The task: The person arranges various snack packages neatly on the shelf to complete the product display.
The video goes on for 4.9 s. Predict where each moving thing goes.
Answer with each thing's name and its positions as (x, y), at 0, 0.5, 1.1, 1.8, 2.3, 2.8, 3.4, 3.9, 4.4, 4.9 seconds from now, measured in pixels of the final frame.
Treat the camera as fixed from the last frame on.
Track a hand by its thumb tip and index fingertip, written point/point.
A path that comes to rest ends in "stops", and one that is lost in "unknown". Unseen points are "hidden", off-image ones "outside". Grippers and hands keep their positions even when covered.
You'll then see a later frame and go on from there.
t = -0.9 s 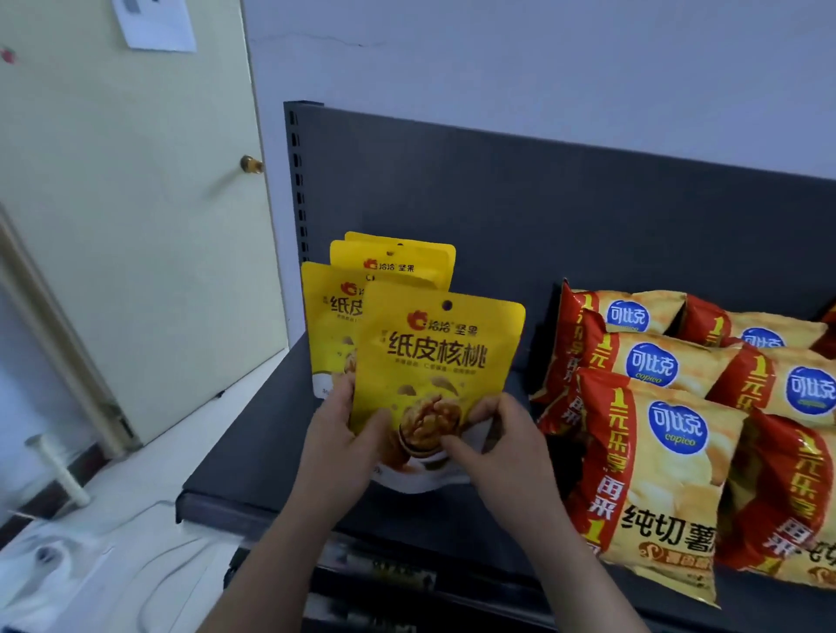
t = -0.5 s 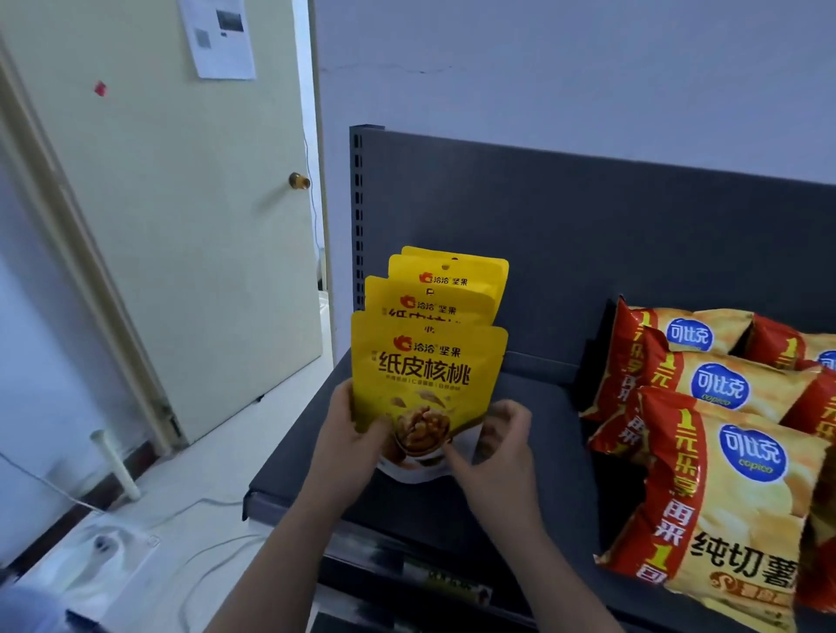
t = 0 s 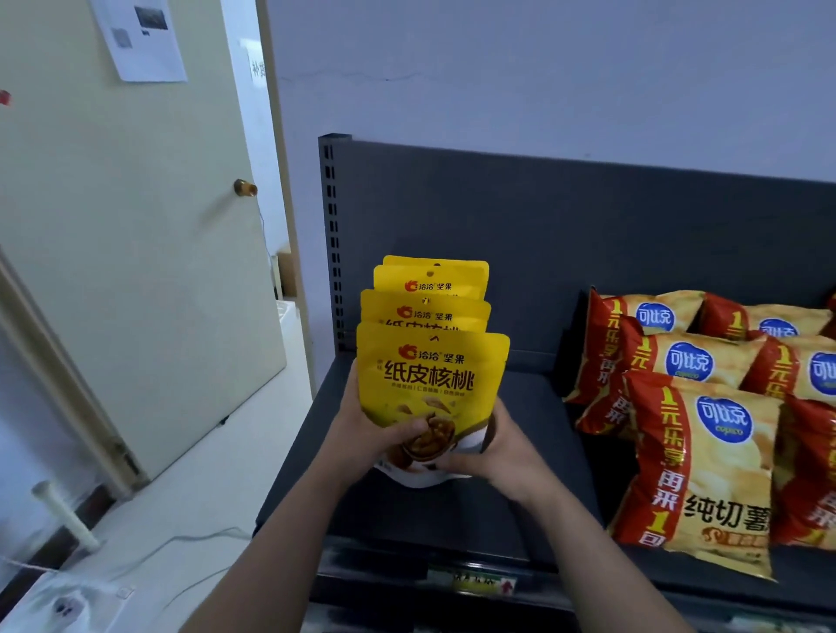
red and yellow Copico chip bag: (701, 467) (701, 467) (701, 467) (701, 467) (701, 467) (701, 467) (680, 435) (671, 439) stops
red and yellow Copico chip bag: (810, 472) (810, 472) (810, 472) (810, 472) (810, 472) (810, 472) (810, 472) (810, 472) outside (827, 475)
left hand: (432, 429)/(391, 365) (432, 432)/(397, 372) (457, 421)/(370, 336) (485, 442)/(368, 399) (449, 455)/(357, 383) (556, 427)/(456, 340) (707, 492)/(655, 410) (725, 502)/(608, 410) (732, 507)/(636, 413) (726, 507)/(647, 417)
right hand: (436, 468)/(456, 388) (439, 473)/(456, 406) (481, 466)/(536, 382) (582, 474)/(607, 413) (467, 462)/(477, 423) (593, 443)/(629, 394) (720, 472)/(736, 419) (750, 492)/(791, 428) (826, 501)/outside (778, 486)/outside

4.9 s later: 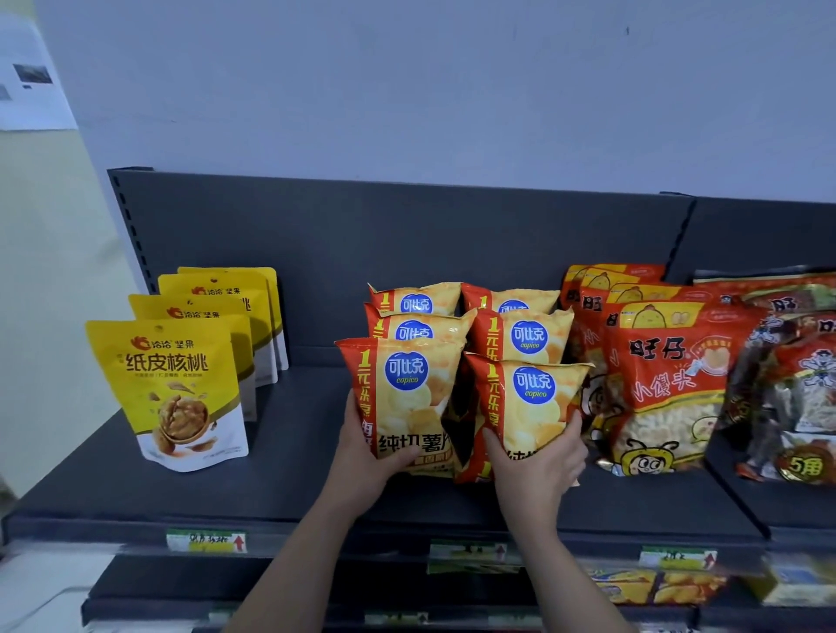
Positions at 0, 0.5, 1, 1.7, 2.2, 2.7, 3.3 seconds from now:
left hand: (420, 450)/(372, 384) (410, 448)/(335, 389) (385, 404)/(335, 370) (397, 378)/(377, 356) (398, 427)/(342, 391) (523, 461)/(489, 408) (520, 459)/(483, 408)
right hand: (482, 432)/(573, 409) (468, 429)/(563, 397) (432, 394)/(467, 379) (398, 386)/(422, 361) (516, 421)/(544, 396) (556, 444)/(575, 421) (550, 446)/(587, 417)

